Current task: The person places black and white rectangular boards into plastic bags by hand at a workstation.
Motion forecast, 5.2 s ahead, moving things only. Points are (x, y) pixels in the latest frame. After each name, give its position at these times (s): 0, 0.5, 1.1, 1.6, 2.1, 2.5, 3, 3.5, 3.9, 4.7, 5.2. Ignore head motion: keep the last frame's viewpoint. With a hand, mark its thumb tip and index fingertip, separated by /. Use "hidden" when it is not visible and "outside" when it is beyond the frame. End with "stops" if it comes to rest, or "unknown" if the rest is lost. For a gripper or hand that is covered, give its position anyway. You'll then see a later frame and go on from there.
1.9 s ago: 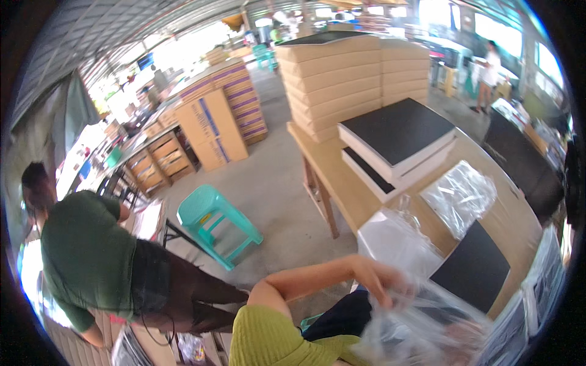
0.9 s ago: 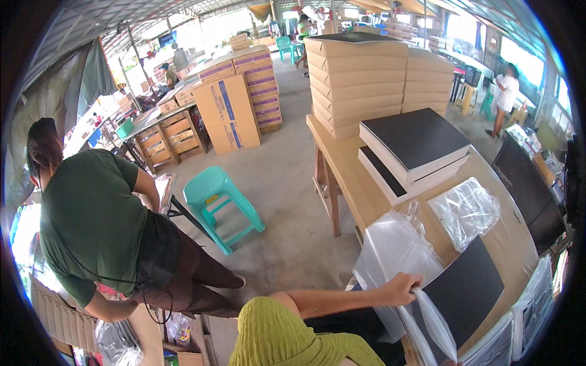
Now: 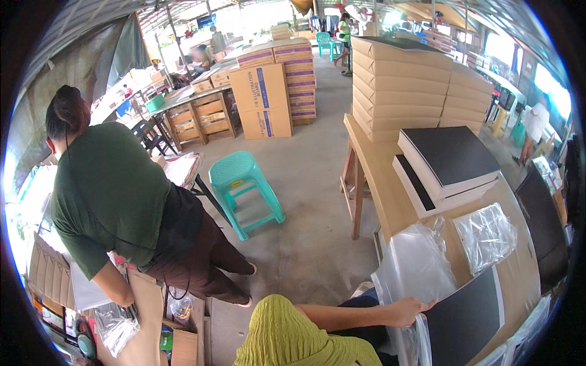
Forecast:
black and white board: (462, 320) (495, 319) (529, 314) (458, 341) (455, 336) (469, 348) hidden hidden hidden hidden hidden
clear plastic bag: (417, 343) (490, 344) (533, 300) (468, 319) (448, 334) (463, 346) hidden hidden hidden hidden hidden
clear plastic bag: hidden hidden hidden hidden hidden hidden hidden (439, 277) (419, 269) (437, 276) (440, 293)
left hand: (415, 320)/(438, 295) (504, 291)/(521, 287) (491, 280)/(496, 263) (408, 294)/(409, 291) (352, 308)/(370, 297) (360, 333)/(383, 332) outside (431, 337)/(443, 334) (402, 244)/(406, 239) (423, 257)/(431, 238) (405, 293)/(391, 298)
right hand: (443, 340)/(446, 338) (504, 323)/(506, 320) unknown

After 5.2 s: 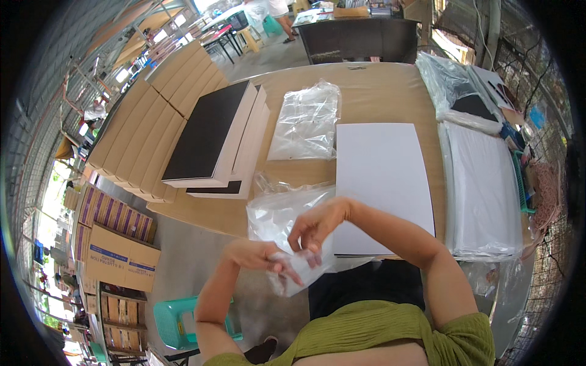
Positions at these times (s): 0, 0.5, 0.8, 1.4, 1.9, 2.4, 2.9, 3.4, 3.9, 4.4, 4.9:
black and white board: (383, 178) (383, 178) (383, 178) (385, 188) (383, 194) (396, 199) (378, 219) (372, 236) (372, 233) (476, 179) (481, 193)
clear plastic bag: (298, 247) (340, 277) (370, 272) (363, 269) (368, 267) (405, 204) (382, 114) (374, 220) (373, 232) (477, 179) (481, 193)
left hand: (287, 274)/(292, 284) (279, 284)/(297, 289) (279, 266)/(306, 270) (327, 250)/(323, 237) (322, 265)/(322, 233) (278, 238)/(244, 148) (304, 155)/(286, 135) (300, 282)/(303, 256) (312, 322)/(320, 303) (425, 248)/(439, 231) (448, 266)/(461, 251)
right hand: (310, 251)/(303, 253) (403, 245)/(388, 261) (428, 258)/(394, 252) (433, 244)/(433, 235) (440, 251)/(439, 244) (499, 196)/(503, 180) (442, 145)/(455, 104) (435, 273)/(427, 259) (430, 306)/(424, 294) (513, 252)/(514, 243) (515, 264)/(518, 254)

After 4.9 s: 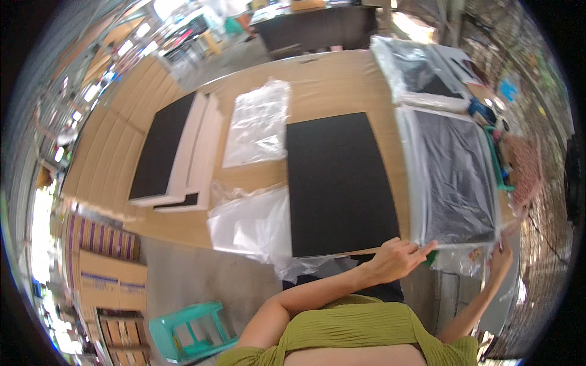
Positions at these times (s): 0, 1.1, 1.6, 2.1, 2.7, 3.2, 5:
black and white board: (339, 183) (339, 183) (339, 183) (339, 183) (339, 183) (340, 186) (330, 223)
clear plastic bag: (255, 227) (236, 240) (243, 260) (293, 298) (282, 276) (335, 249) (301, 147)
left hand: (419, 257)/(432, 241) (242, 232)/(228, 229) (263, 260)/(277, 270) (267, 302)/(282, 298) (210, 237)/(227, 232) (291, 245)/(287, 231) (253, 176)/(248, 165)
right hand: (499, 245)/(501, 235) (249, 224)/(247, 221) (262, 238)/(262, 235) (357, 254)/(345, 264) (413, 268)/(384, 266) (407, 230)/(406, 219) (378, 144)/(375, 109)

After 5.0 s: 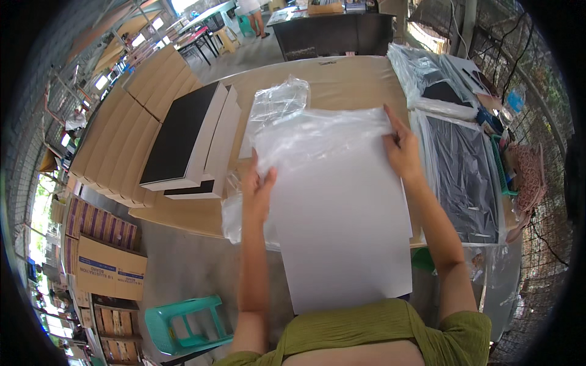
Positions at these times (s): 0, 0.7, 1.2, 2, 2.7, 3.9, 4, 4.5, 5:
black and white board: (341, 215) (340, 229) (337, 226) (451, 166) (457, 178) (449, 171) stops
clear plastic bag: (320, 137) (334, 193) (336, 226) (451, 166) (457, 178) (449, 171) stops
clear plastic bag: hidden (258, 214) (258, 214) (258, 214) (258, 214) (265, 226) (267, 225) (262, 229) (341, 261)
left hand: (269, 167)/(264, 156) (287, 243)/(280, 235) (277, 292)/(274, 271) (401, 244)/(414, 231) (425, 242)/(435, 231) (227, 233)/(222, 235) (231, 233)/(222, 232) (242, 227)/(259, 238) (267, 278)/(285, 274)
right hand: (387, 141)/(385, 109) (405, 238)/(398, 217) (405, 287)/(395, 274) (503, 231)/(503, 226) (491, 225)/(503, 235) (260, 218)/(250, 206) (248, 218)/(240, 209) (244, 205)/(241, 200) (395, 243)/(368, 261)

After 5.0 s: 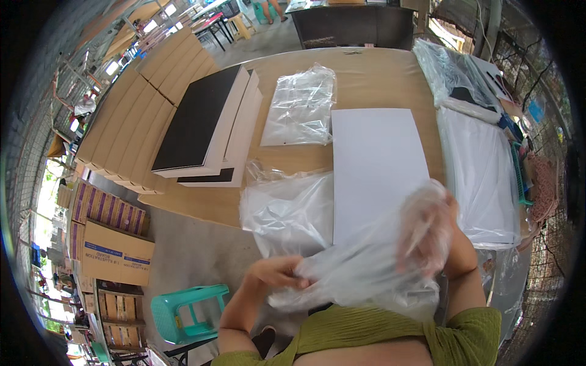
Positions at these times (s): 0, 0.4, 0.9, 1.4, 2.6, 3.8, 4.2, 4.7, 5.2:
black and white board: (378, 167) (378, 167) (378, 174) (377, 184) (365, 106) (372, 215) (471, 171) (478, 172) (480, 172)
clear plastic bag: (366, 261) (375, 265) (350, 254) (360, 262) (370, 101) (374, 215) (473, 171) (478, 172) (480, 172)
left hand: (293, 278)/(310, 273) (299, 271)/(316, 264) (319, 234)/(319, 222) (320, 252)/(317, 221) (312, 187)/(283, 156) (315, 304)/(322, 280) (416, 250)/(426, 224) (446, 256)/(457, 232) (293, 244)/(278, 241)
right hand: (431, 246)/(404, 264) (441, 254)/(407, 253) (428, 222)/(428, 209) (436, 235)/(436, 227) (443, 149)/(451, 125) (430, 271)/(426, 260) (511, 234)/(513, 222) (515, 241)/(517, 231) (456, 188)/(451, 179)

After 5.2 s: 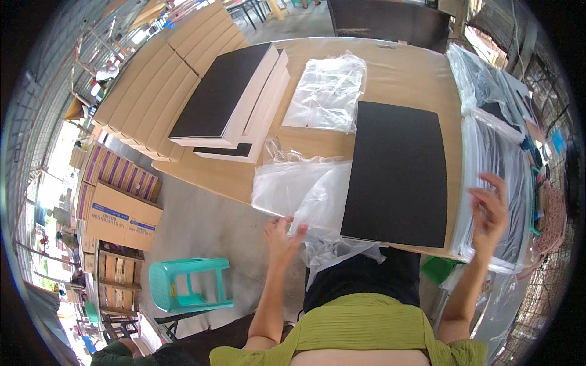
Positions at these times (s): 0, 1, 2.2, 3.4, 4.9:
black and white board: (398, 174) (398, 174) (398, 174) (405, 191) (390, 221)
clear plastic bag: (311, 206) (319, 217) (369, 236) (400, 245) (389, 211)
left hand: (304, 227)/(290, 221) (300, 221)/(318, 224) (274, 204)/(294, 207) (312, 221)/(332, 168) (295, 265)/(307, 235)
right hand: (477, 203)/(473, 193) (303, 178)/(303, 173) (462, 262)/(451, 259) (488, 245)/(488, 235) (448, 275)/(441, 261)

